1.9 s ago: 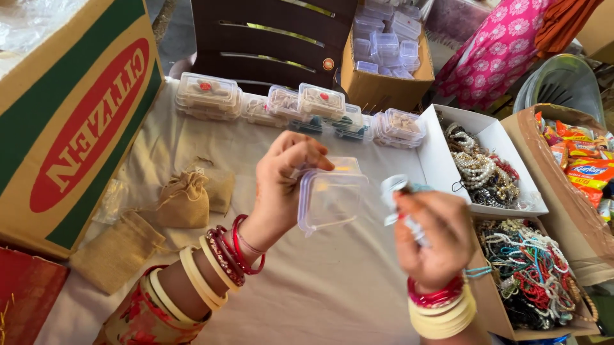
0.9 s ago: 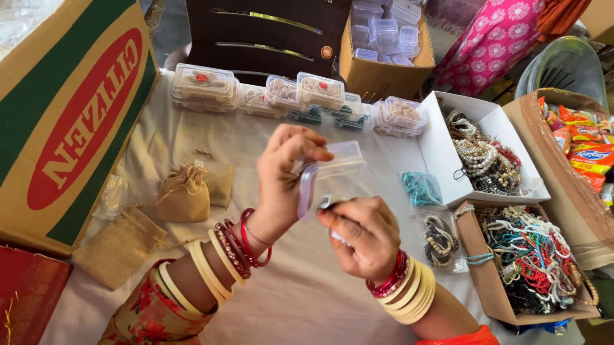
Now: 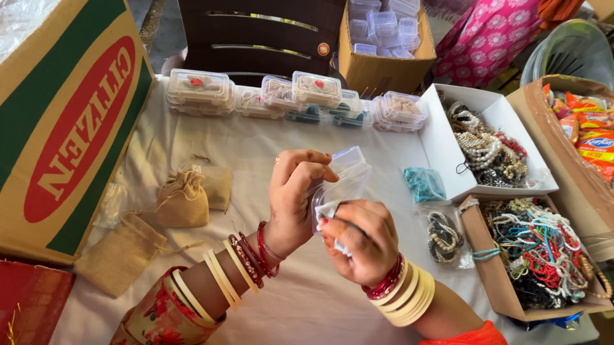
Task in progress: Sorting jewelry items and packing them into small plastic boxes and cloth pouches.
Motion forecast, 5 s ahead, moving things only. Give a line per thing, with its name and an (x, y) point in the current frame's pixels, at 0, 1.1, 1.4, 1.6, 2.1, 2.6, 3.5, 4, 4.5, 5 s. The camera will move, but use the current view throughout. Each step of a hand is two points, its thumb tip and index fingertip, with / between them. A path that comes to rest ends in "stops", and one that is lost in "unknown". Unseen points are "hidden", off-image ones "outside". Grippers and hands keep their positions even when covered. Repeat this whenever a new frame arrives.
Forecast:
clear hinged plastic box: (342, 180) (323, 181) (334, 203) (326, 188) (329, 191) (331, 193) (335, 210) (344, 213) (343, 214) (350, 264)
small grey wiping cloth: (332, 222) (353, 208) (344, 226) (338, 225) (334, 218) (337, 229) (345, 228) (352, 230) (354, 225) (375, 222)
left hand: (345, 191)/(327, 175) (328, 174)/(314, 164) (338, 191)/(335, 180) (324, 174)/(316, 165) (324, 174)/(318, 167) (330, 180)/(320, 171) (338, 190)/(334, 184) (347, 194)/(342, 189) (345, 198)/(343, 189) (361, 223)/(365, 150)
right hand: (328, 221)/(331, 212) (336, 203)/(338, 200) (337, 208)/(340, 202) (331, 221)/(328, 222) (328, 224)/(335, 230) (333, 227)/(333, 228) (334, 237)/(336, 242) (339, 241)/(345, 246) (348, 232)/(352, 234) (358, 218)/(356, 209)

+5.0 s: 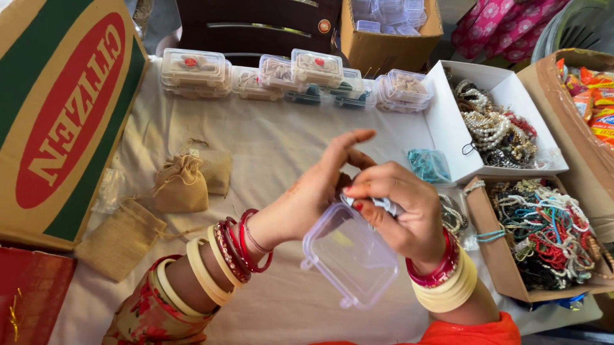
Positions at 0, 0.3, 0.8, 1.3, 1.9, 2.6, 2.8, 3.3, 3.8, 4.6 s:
clear hinged plastic box: (350, 247) (322, 194) (327, 163) (311, 136) (371, 154) (353, 126) (350, 124) (348, 122) (329, 113) (327, 65)
small grey wiping cloth: (376, 204) (396, 186) (405, 179) (334, 172) (390, 91) (401, 144) (403, 156) (378, 162) (351, 167) (319, 136)
left hand: (362, 205)/(366, 128) (327, 158)/(317, 113) (315, 145)/(312, 135) (287, 123)/(279, 102) (366, 117)/(360, 107) (337, 104)/(330, 91) (334, 103)/(329, 90) (328, 111)/(325, 97) (308, 89)/(307, 86) (315, 73)/(317, 57)
right hand: (359, 200)/(356, 190) (380, 180)/(377, 173) (418, 170)/(422, 158) (329, 129)/(324, 104) (422, 108)/(423, 83) (358, 126)/(356, 101) (391, 129)/(392, 97) (365, 127)/(363, 96) (346, 142)/(352, 102) (311, 121)/(316, 112)

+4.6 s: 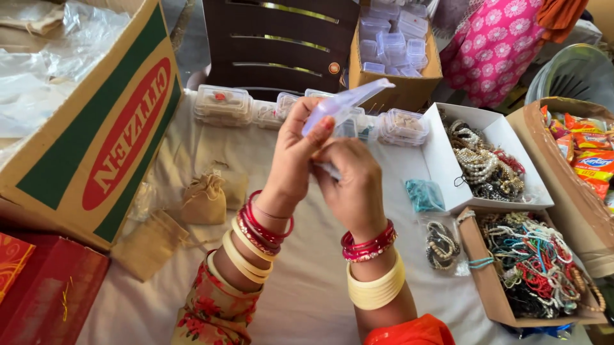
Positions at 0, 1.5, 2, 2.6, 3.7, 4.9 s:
clear hinged plastic box: (336, 115) (361, 131) (339, 142) (381, 149) (367, 149) (354, 154)
small grey wiping cloth: (328, 170) hidden (345, 183) (423, 145) (386, 160) (326, 188)
left hand: (327, 121)/(329, 109) (361, 143)/(359, 115) (334, 135)/(352, 117) (366, 145)/(395, 138) (330, 118)/(382, 127) (310, 129)/(361, 99)
right hand: (322, 157)/(327, 151) (349, 133)/(359, 124) (334, 178)/(342, 167) (415, 130)/(430, 137) (379, 155)/(383, 151) (333, 186)/(334, 180)

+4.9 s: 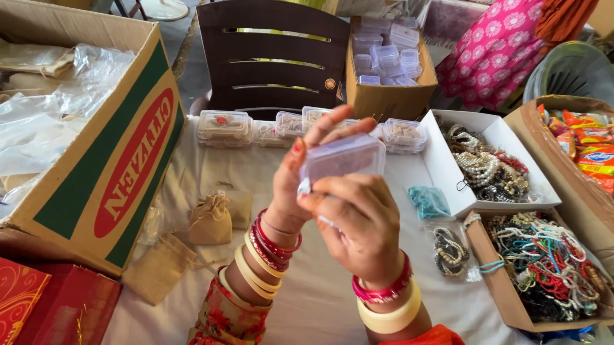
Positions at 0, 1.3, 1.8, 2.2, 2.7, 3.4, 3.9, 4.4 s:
clear hinged plastic box: (342, 163) (323, 173) (327, 168) (329, 166) (335, 170) (327, 174) (333, 178) (336, 177)
small grey wiping cloth: (315, 199) (374, 192) (378, 190) (335, 215) (341, 213) (390, 184) (392, 181) (379, 199)
left hand: (295, 142)/(347, 108) (273, 135)/(341, 111) (285, 142)/(341, 114) (289, 136)/(340, 113) (297, 139)/(347, 111) (286, 139)/(343, 118) (297, 140)/(341, 123) (295, 140)/(346, 122)
right hand: (323, 197)/(321, 190) (354, 185)/(357, 180) (356, 184)/(360, 178) (332, 207)/(332, 202) (339, 205)/(342, 198) (365, 183)/(368, 176) (367, 179)/(372, 173) (357, 200)/(361, 193)

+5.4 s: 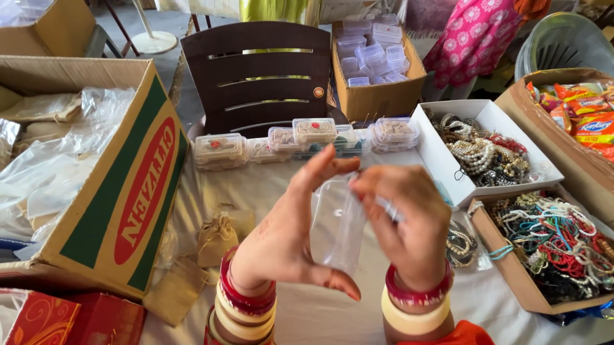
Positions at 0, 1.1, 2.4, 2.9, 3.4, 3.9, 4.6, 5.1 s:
clear hinged plastic box: (338, 222) (283, 173) (268, 152) (313, 187) (322, 184) (340, 191) (342, 197) (290, 172)
small grey wiping cloth: (382, 201) (346, 175) (355, 171) (340, 182) (329, 196) (340, 212) (339, 231) (368, 222)
left hand: (352, 303)/(325, 153) (214, 189)/(251, 138) (208, 160)/(260, 133) (307, 183)/(307, 146) (309, 170)/(330, 143) (318, 172)/(340, 149) (342, 215)/(339, 169) (250, 157)/(284, 129)
right hand: (360, 198)/(358, 187) (346, 169)/(350, 144) (353, 175)/(354, 160) (344, 180)/(339, 166) (330, 191)/(333, 177) (324, 204)/(325, 197) (320, 218)/(321, 199) (347, 224)/(337, 190)

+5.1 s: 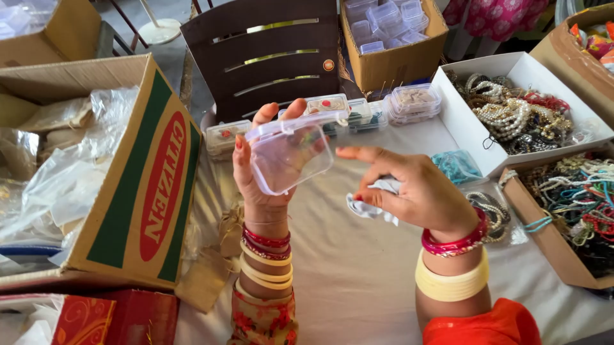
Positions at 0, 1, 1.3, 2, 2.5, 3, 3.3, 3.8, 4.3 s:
clear hinged plastic box: (290, 151) (328, 182) (337, 189) stops
small grey wiping cloth: (376, 199) (375, 212) (411, 217) stops
turquoise bead strand: (538, 224) (538, 224) (538, 224) (538, 224) (538, 224) (538, 224) (540, 219) (605, 198) (408, 197)
left hand: (239, 141)/(275, 106) (315, 165)/(324, 138) (288, 147)/(324, 143) (428, 321)/(400, 185) (318, 185)/(339, 146) (364, 193)/(359, 180) (349, 201)/(344, 191) (350, 188)/(349, 185) (336, 200)/(335, 192)
right hand: (350, 204)/(338, 169) (354, 212)/(358, 203) (366, 206)/(374, 187) outside/(564, 213) (490, 231)/(483, 136) outside (540, 230)/(554, 208) outside (463, 186)/(471, 181)

